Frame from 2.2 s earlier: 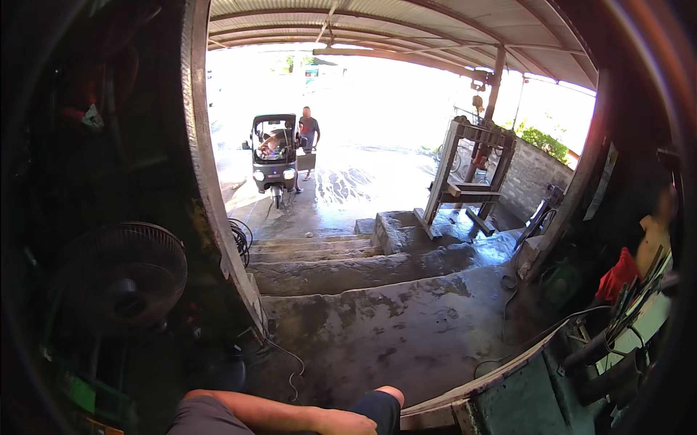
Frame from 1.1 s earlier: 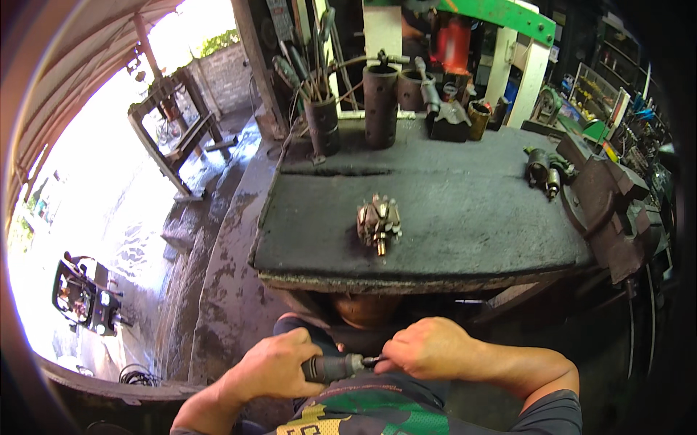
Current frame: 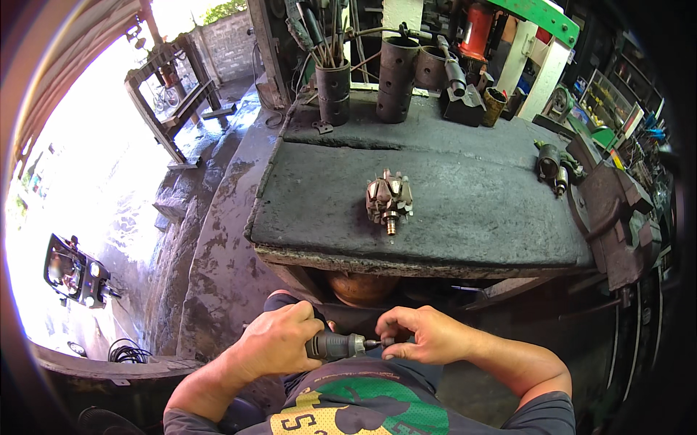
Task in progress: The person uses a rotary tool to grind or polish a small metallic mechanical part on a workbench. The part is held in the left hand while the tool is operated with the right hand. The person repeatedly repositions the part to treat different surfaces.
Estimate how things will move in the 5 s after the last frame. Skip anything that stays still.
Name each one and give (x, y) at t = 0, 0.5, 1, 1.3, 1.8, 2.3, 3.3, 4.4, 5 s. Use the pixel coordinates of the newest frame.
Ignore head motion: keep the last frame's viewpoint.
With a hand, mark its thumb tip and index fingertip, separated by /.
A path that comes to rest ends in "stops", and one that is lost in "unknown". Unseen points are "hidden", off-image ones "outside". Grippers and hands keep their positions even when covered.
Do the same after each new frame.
black and red rotary tool: (327, 346) (335, 368) (339, 368) (339, 366) (338, 373) (323, 347) (283, 319) (354, 309) (344, 325)
small dark sanding sleeve: (388, 341) (405, 368) (412, 370) hidden hidden hidden hidden hidden (464, 144)
left hand: (318, 360)/(320, 332) (322, 379)/(330, 351) (327, 381)/(336, 356) (326, 384)/(333, 360) (318, 392)/(329, 374) (309, 371)/(317, 352) (298, 340)/(296, 331) (279, 287)/(276, 283) (283, 290)/(286, 275)
right hand: (379, 358)/(379, 335) (390, 388)/(392, 374) (397, 389)/(398, 376) (394, 380)/(391, 371) (405, 388)/(396, 383) (402, 365)/(407, 354) (460, 148)/(464, 138) (354, 339)/(351, 281) (357, 355)/(343, 301)

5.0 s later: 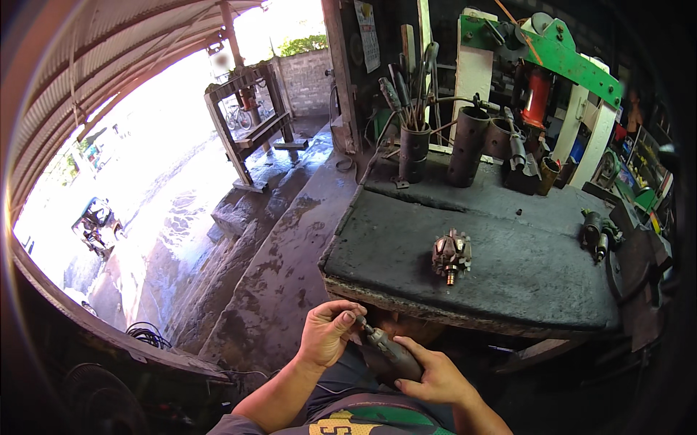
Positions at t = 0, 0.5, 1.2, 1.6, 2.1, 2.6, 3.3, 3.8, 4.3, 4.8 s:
black and red rotary tool: (392, 357) (392, 356) (393, 352) (395, 356) (397, 352) (391, 350) (461, 353) (504, 347) (493, 341) (479, 356)
metal alternator rotor: (451, 254) (451, 254) (451, 254) (451, 254) (451, 254) (451, 254) (451, 254) (447, 257) (415, 270) (417, 266)
left hand: (346, 317)/(352, 305) (360, 324)/(354, 305) (366, 315)/(365, 306) (371, 317)/(369, 305) (376, 312)/(374, 294) (374, 306)/(373, 292) (430, 313)/(427, 253) (421, 259)/(460, 242) (392, 280)/(425, 240) (430, 255)/(418, 228)
right hand: (396, 387)/(395, 337) (392, 387)/(395, 337) (389, 382)/(398, 333) (390, 385)/(396, 336) (395, 383)/(396, 333) (388, 382)/(398, 332) (464, 366)/(454, 331) (522, 343)/(499, 321) (498, 328)/(485, 325) (490, 334)/(468, 334)

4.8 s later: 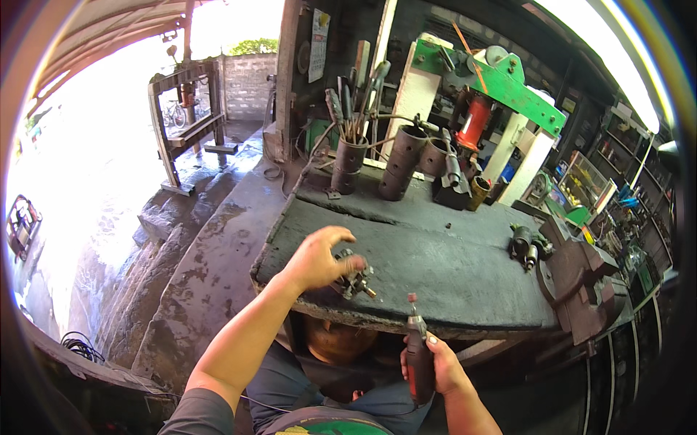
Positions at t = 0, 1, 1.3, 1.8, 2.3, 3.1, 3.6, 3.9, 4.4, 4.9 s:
black and red rotary tool: (419, 359) (439, 333) (425, 323) (437, 324) (435, 335) (420, 319) (415, 321) (414, 318) (411, 316) (407, 323)
left hand: (363, 264)/(350, 238) (362, 258)/(363, 259) (366, 257)/(365, 258) (369, 254)/(365, 251) (361, 256)/(364, 250) (373, 260)/(370, 262) stops
right hand: (427, 338)/(405, 339) (424, 322)/(428, 323) (411, 330)/(421, 308) (432, 295)/(418, 299) (446, 303)/(424, 304) (408, 324)/(415, 306) (403, 330)/(411, 312) (402, 325)/(409, 308) (399, 325)/(405, 306) (397, 331)/(403, 310)

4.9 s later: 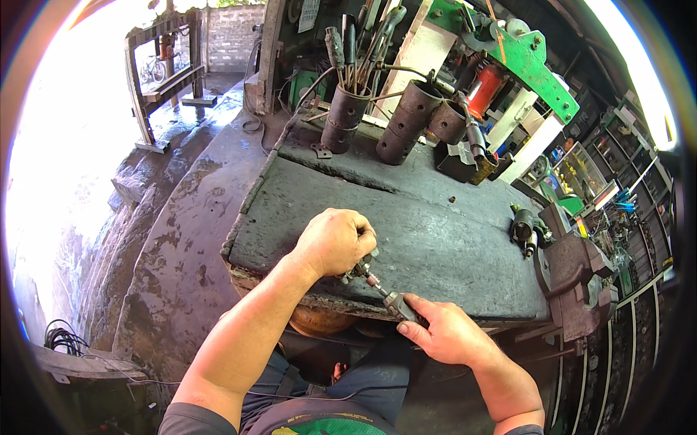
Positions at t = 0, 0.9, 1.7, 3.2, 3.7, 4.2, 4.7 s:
left hand: (369, 237)/(366, 237) (367, 236)/(366, 236) (369, 235)/(367, 236) (356, 244)/(360, 242) (356, 244)/(360, 241) (352, 245)/(360, 240) (356, 240)/(359, 239)

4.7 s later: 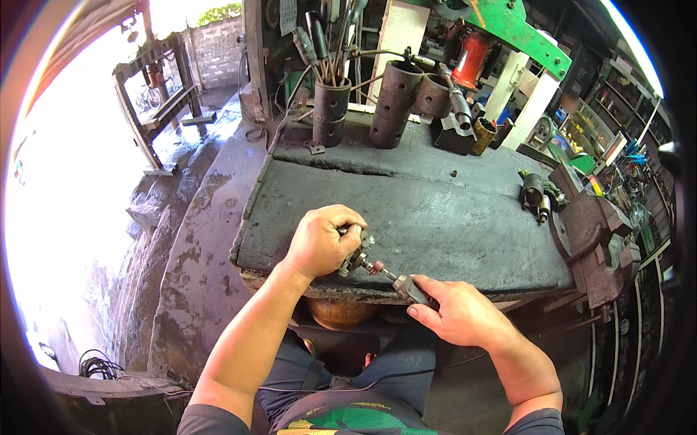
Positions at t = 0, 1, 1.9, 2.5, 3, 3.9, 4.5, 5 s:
black and red rotary tool: (419, 296) (417, 298) (416, 299) (434, 294) (428, 288) (416, 295) (416, 294) (418, 286)
left hand: (356, 228)/(360, 226) (356, 229)/(361, 225) (354, 230)/(361, 225) (368, 232)/(358, 217) (370, 235)/(352, 223) (372, 227)/(355, 225) stops
right hand: (409, 312)/(415, 282) (406, 313)/(411, 281) (406, 314)/(411, 285) (423, 305)/(426, 277) (412, 294)/(420, 287) (401, 303)/(418, 297) (401, 299)/(417, 292) (399, 294)/(415, 287)

